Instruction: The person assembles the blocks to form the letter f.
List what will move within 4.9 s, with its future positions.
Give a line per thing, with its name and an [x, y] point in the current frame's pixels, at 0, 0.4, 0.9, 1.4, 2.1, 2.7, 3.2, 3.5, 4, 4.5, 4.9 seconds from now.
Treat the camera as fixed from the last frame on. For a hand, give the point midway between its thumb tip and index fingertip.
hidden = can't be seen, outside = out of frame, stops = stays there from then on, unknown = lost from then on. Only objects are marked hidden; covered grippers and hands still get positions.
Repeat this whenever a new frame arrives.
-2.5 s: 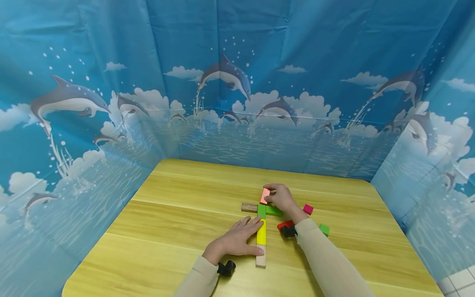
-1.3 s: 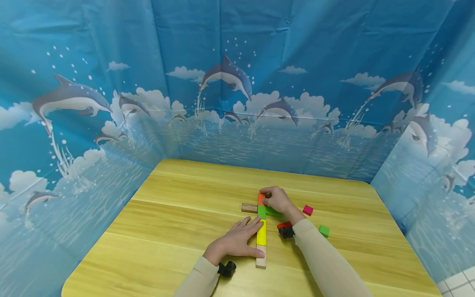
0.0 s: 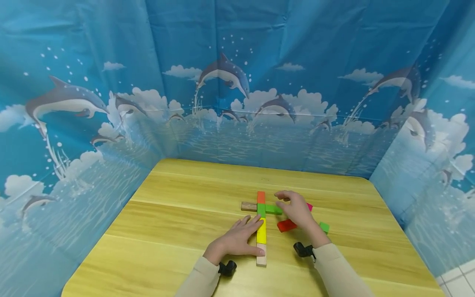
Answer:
red rectangular block: [286, 225] [286, 225] [286, 224] [286, 224] [287, 224] [285, 223] [285, 221] [285, 219] [286, 213] [283, 203] [281, 197]
right hand: [283, 199] [290, 210] [292, 220] [291, 223] [293, 225] [291, 225] [291, 220] [291, 216] [292, 210] [289, 199] [288, 193]

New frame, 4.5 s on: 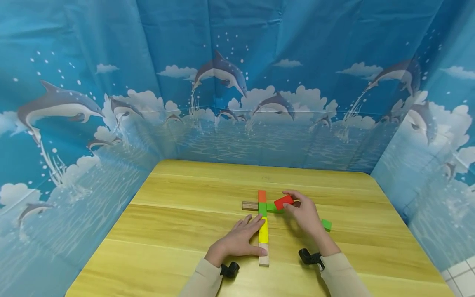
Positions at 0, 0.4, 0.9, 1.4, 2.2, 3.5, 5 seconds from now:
red rectangular block: [284, 202] [282, 196] [277, 188] [275, 188] [269, 185] stops
right hand: [290, 198] [288, 192] [284, 184] [283, 182] [276, 180] [274, 180] [304, 188]

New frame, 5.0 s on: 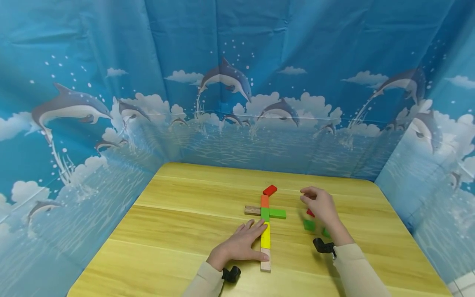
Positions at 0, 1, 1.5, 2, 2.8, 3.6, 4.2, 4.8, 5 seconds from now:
magenta square block: [310, 213] [312, 211] [311, 209] [311, 210] [310, 209] [298, 203] [290, 195] [284, 188] [283, 187]
right hand: [308, 194] [318, 211] [319, 210] [318, 211] [317, 208] [305, 201] [297, 192] [293, 186] [291, 185]

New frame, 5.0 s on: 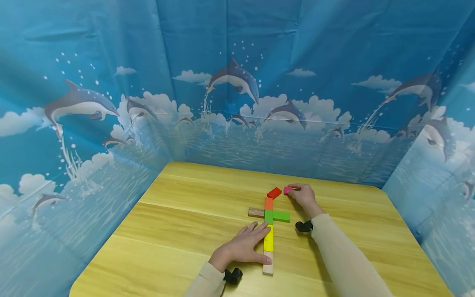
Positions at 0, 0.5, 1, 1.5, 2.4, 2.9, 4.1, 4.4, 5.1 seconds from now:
right hand: [296, 188] [295, 188] [293, 188] [293, 188] [298, 185] [306, 187] [318, 218] [316, 221] [316, 227]

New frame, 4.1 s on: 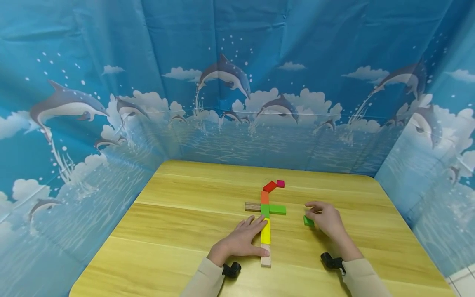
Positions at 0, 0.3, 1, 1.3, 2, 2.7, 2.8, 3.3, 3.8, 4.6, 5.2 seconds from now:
green square block: [308, 221] [307, 222] [307, 219] [308, 219] [306, 218] [304, 215] [303, 214] [301, 205] [298, 197] [294, 189] [291, 185]
right hand: [313, 209] [311, 213] [311, 218] [311, 219] [309, 217] [306, 214] [306, 214] [304, 205] [302, 197] [299, 188] [295, 183]

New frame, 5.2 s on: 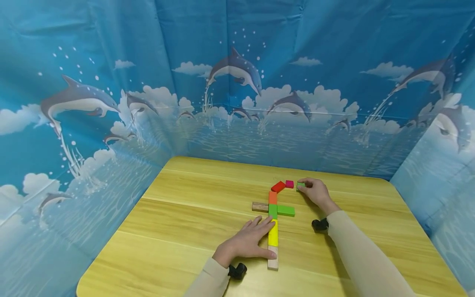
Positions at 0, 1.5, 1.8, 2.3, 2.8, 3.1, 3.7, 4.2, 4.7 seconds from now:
right hand: [305, 184] [304, 184] [304, 185] [305, 187] [305, 183] [309, 184] [326, 196] [337, 211] [344, 224]

